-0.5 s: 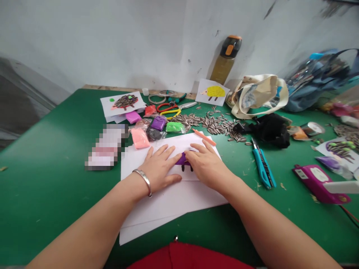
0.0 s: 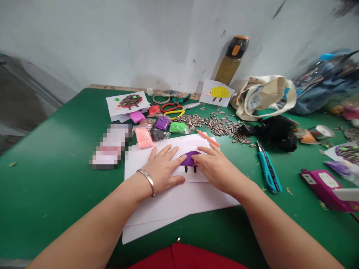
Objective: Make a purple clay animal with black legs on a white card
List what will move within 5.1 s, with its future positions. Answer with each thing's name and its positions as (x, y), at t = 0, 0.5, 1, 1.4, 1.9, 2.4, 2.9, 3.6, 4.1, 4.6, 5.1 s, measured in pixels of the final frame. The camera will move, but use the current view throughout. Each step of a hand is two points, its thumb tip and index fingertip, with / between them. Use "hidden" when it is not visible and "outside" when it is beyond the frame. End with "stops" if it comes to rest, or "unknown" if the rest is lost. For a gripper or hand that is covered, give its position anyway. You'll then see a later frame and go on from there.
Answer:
left hand: (183, 179)/(186, 156) (184, 180)/(187, 156) (184, 180)/(189, 158) (185, 179)/(188, 159) (186, 181)/(190, 158) (188, 182)/(190, 158) (188, 183)/(190, 157) (188, 185)/(190, 161) (189, 186)/(190, 161) (185, 183)/(185, 162) (184, 184)/(185, 164)
right hand: (201, 164)/(196, 167) (197, 163)/(191, 164) (195, 162)/(189, 163) (208, 158)/(204, 164) (206, 169)/(199, 173) (201, 169)/(195, 171) (202, 169)/(196, 172) (203, 171)/(199, 174) (203, 170)/(198, 175) (195, 171)/(194, 179) (196, 168)/(191, 168)

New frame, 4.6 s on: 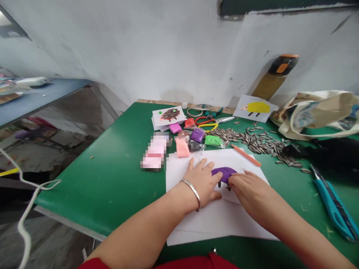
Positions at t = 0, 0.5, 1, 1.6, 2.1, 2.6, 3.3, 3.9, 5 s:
left hand: (224, 197)/(222, 175) (223, 197)/(222, 176) (223, 197)/(222, 176) (223, 197)/(222, 175) (223, 197)/(222, 175) (223, 197)/(222, 175) (223, 198)/(222, 175) (222, 197)/(222, 175) (216, 186)/(219, 172)
right hand: (236, 186)/(233, 193) (235, 183)/(228, 182) (236, 181)/(229, 180) (238, 179)/(229, 178) (235, 178)/(230, 179) (236, 180)/(228, 177) (235, 179)/(229, 179) (236, 180)/(227, 178) (248, 190)/(232, 183)

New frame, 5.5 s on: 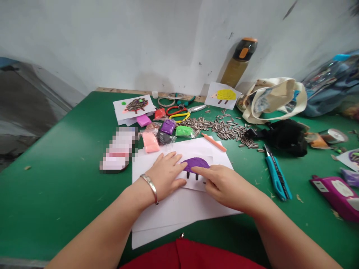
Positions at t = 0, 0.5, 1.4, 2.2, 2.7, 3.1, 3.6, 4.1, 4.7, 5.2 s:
right hand: (208, 181)/(190, 171) (206, 176)/(192, 163) (212, 171)/(198, 154) (211, 169)/(196, 156) (209, 170)/(194, 156) (211, 169)/(195, 155) (223, 181)/(202, 177) (216, 168)/(204, 164) (216, 161)/(210, 163) (209, 162)/(201, 162)

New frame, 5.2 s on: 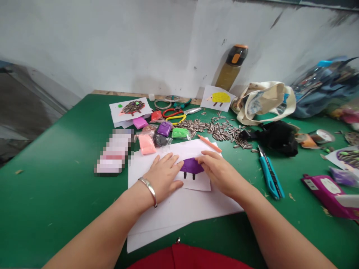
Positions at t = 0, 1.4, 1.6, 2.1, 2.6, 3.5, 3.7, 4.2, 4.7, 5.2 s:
right hand: (205, 164)/(197, 163) (197, 169)/(187, 167) (197, 169)/(185, 166) (196, 170)/(185, 167) (196, 168)/(187, 168) (197, 165)/(191, 165) (196, 168)/(189, 166) (200, 171)/(192, 172) (197, 177)/(189, 179) (199, 171)/(192, 172)

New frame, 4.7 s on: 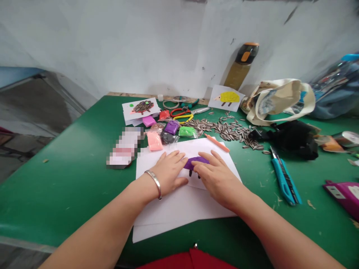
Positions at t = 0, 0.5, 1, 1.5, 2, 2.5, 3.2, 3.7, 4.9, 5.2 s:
left hand: (186, 180)/(188, 161) (189, 181)/(190, 160) (188, 181)/(190, 162) (192, 182)/(193, 160) (192, 181)/(192, 161) (192, 182)/(192, 160) (192, 182)/(193, 161) (183, 170)/(185, 158) (182, 174)/(184, 165) (183, 174)/(184, 166)
right hand: (203, 174)/(195, 176) (205, 169)/(198, 169) (206, 168)/(196, 165) (202, 169)/(193, 166) (207, 164)/(200, 164) (206, 172)/(197, 172) (212, 174)/(202, 175) (210, 170)/(202, 172) (211, 166)/(203, 169) (205, 168)/(198, 169)

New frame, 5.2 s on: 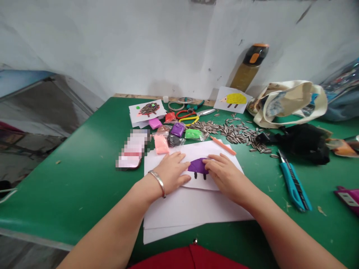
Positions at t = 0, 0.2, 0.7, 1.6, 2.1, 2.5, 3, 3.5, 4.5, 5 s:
right hand: (212, 171)/(205, 172) (214, 169)/(206, 171) (214, 170)/(207, 172) (210, 168)/(202, 166) (210, 166)/(203, 167) (210, 167)/(202, 167) (208, 168)/(200, 169) (205, 170)/(197, 170) (217, 164)/(209, 163) (221, 175)/(212, 177)

